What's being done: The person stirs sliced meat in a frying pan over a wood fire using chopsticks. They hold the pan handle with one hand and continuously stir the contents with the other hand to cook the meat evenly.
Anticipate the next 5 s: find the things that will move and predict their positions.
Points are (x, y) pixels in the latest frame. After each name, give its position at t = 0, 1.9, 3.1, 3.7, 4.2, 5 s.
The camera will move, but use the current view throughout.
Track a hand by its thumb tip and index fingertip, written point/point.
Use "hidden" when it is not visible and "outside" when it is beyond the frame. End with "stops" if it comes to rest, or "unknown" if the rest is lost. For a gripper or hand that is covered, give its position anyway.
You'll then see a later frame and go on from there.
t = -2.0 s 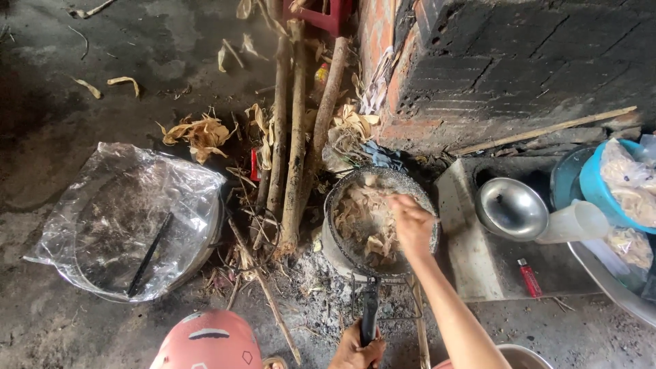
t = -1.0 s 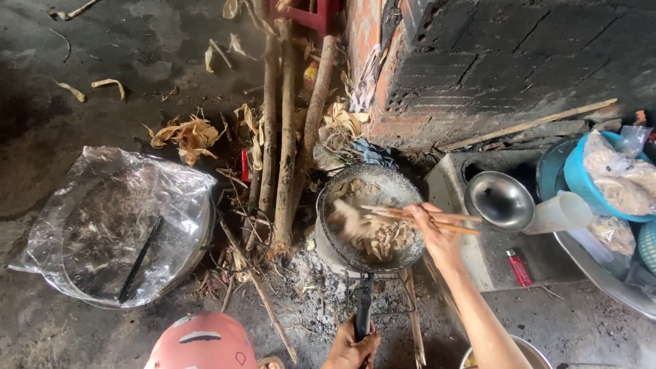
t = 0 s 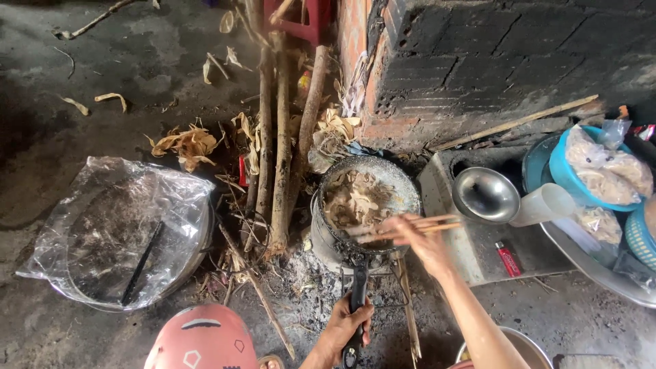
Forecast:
wooden chopsticks: (410, 228) (393, 199) (427, 207) (397, 215) (415, 214) (409, 217)
left hand: (372, 307)/(370, 308) (357, 268)/(347, 251) (350, 275)/(346, 249) (351, 279)/(344, 252) (358, 288)/(348, 260) (361, 287)/(353, 265)
right hand: (400, 220)/(388, 220) (381, 191)/(373, 194) (412, 196)/(406, 197) (387, 207)/(380, 209) (404, 206)/(401, 205) (398, 207)/(395, 204)

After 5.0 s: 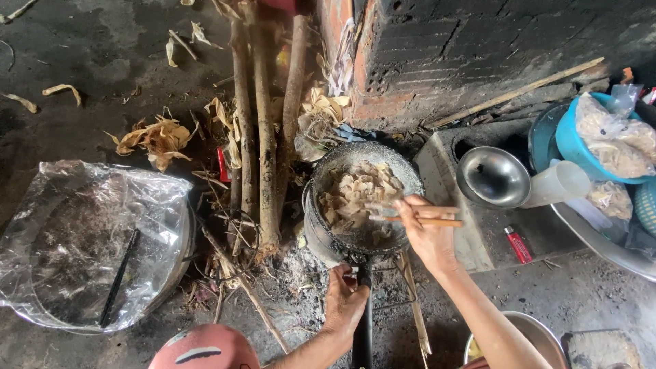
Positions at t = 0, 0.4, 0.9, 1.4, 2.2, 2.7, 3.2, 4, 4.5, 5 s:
wooden chopsticks: (415, 216) (403, 210) (433, 209) (450, 212) (435, 196) (460, 200) (420, 221) (399, 218) (412, 193) (438, 193)
left hand: (364, 293)/(353, 268) (372, 292)/(329, 270) (372, 291)/(350, 268) (371, 292)/(330, 274) (375, 297)/(334, 273) (376, 298)/(359, 275) (379, 298)/(352, 275) (376, 301)/(361, 278) (377, 300)/(354, 273) (351, 273)/(345, 259)
right hand: (403, 206)/(398, 201) (386, 202)/(379, 203) (431, 215)/(440, 210) (441, 206)/(435, 201) (438, 190)/(431, 187) (460, 189)/(452, 187) (428, 207)/(420, 207) (404, 208)/(393, 210) (421, 190)/(414, 186) (444, 181)/(434, 180)

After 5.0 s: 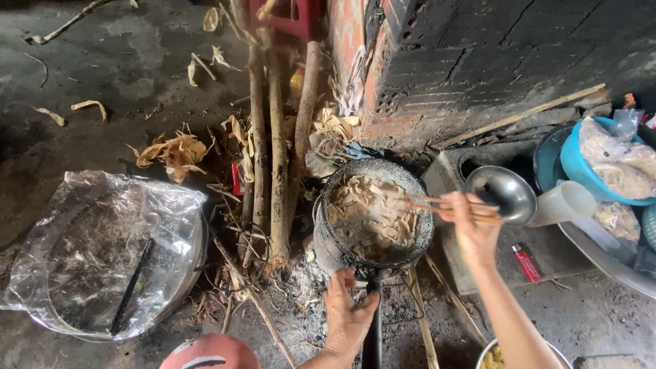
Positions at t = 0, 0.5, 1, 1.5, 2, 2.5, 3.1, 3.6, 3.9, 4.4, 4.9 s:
wooden chopsticks: (445, 208) (409, 214) (446, 209) (450, 215) (430, 225) (455, 204) (438, 213) (414, 207) (400, 228) (456, 215) (435, 207)
left hand: (359, 286)/(353, 272) (367, 290)/(352, 264) (372, 294)/(358, 268) stops
right hand: (450, 196)/(440, 196) (417, 210)/(406, 209) (451, 207)/(447, 205) (450, 205)/(441, 205) (438, 217)/(428, 216) (457, 198)/(450, 198) (442, 201)/(432, 202) (412, 199)/(404, 201) (409, 214)/(398, 217) (462, 204)/(452, 201) (447, 196)/(437, 191)

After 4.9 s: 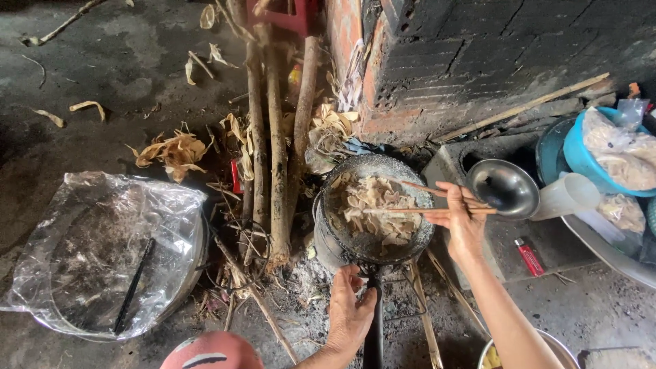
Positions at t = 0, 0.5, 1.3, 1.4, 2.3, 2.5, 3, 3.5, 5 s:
wooden chopsticks: (436, 203) (455, 209) (458, 219) (450, 218) (450, 212) (472, 214) (439, 221) (453, 213) (431, 205)
right hand: (448, 192)/(437, 187) (461, 193)/(451, 198) (458, 204)/(452, 207) (452, 202)/(444, 208) (450, 202)/(439, 202) (480, 198)/(467, 195) (444, 208)/(440, 213) (449, 202)/(441, 203) (440, 198)/(428, 196)

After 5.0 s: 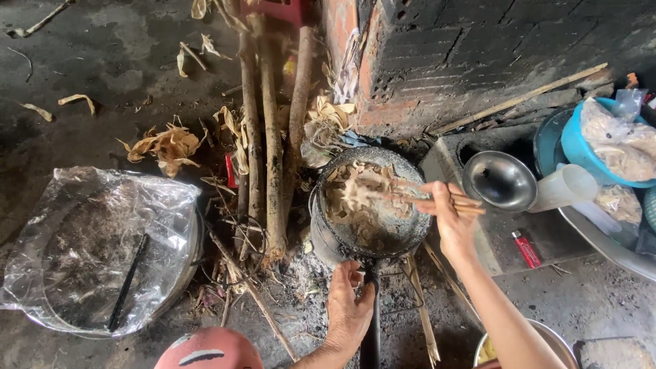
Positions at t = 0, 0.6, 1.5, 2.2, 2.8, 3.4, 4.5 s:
wooden chopsticks: (426, 198) (399, 212) (377, 203) (449, 203) (447, 199) (454, 198) (425, 215)
left hand: (369, 290)/(360, 265) (368, 288)/(359, 263) (342, 263)/(356, 260) (365, 277)/(363, 265) (369, 281)/(365, 265) stops
right hand: (435, 190)/(423, 188) (405, 201)/(393, 200) (389, 195)/(377, 194) (451, 193)/(439, 190) (452, 185)/(442, 183) (457, 187)/(444, 186) (433, 204)/(422, 206)

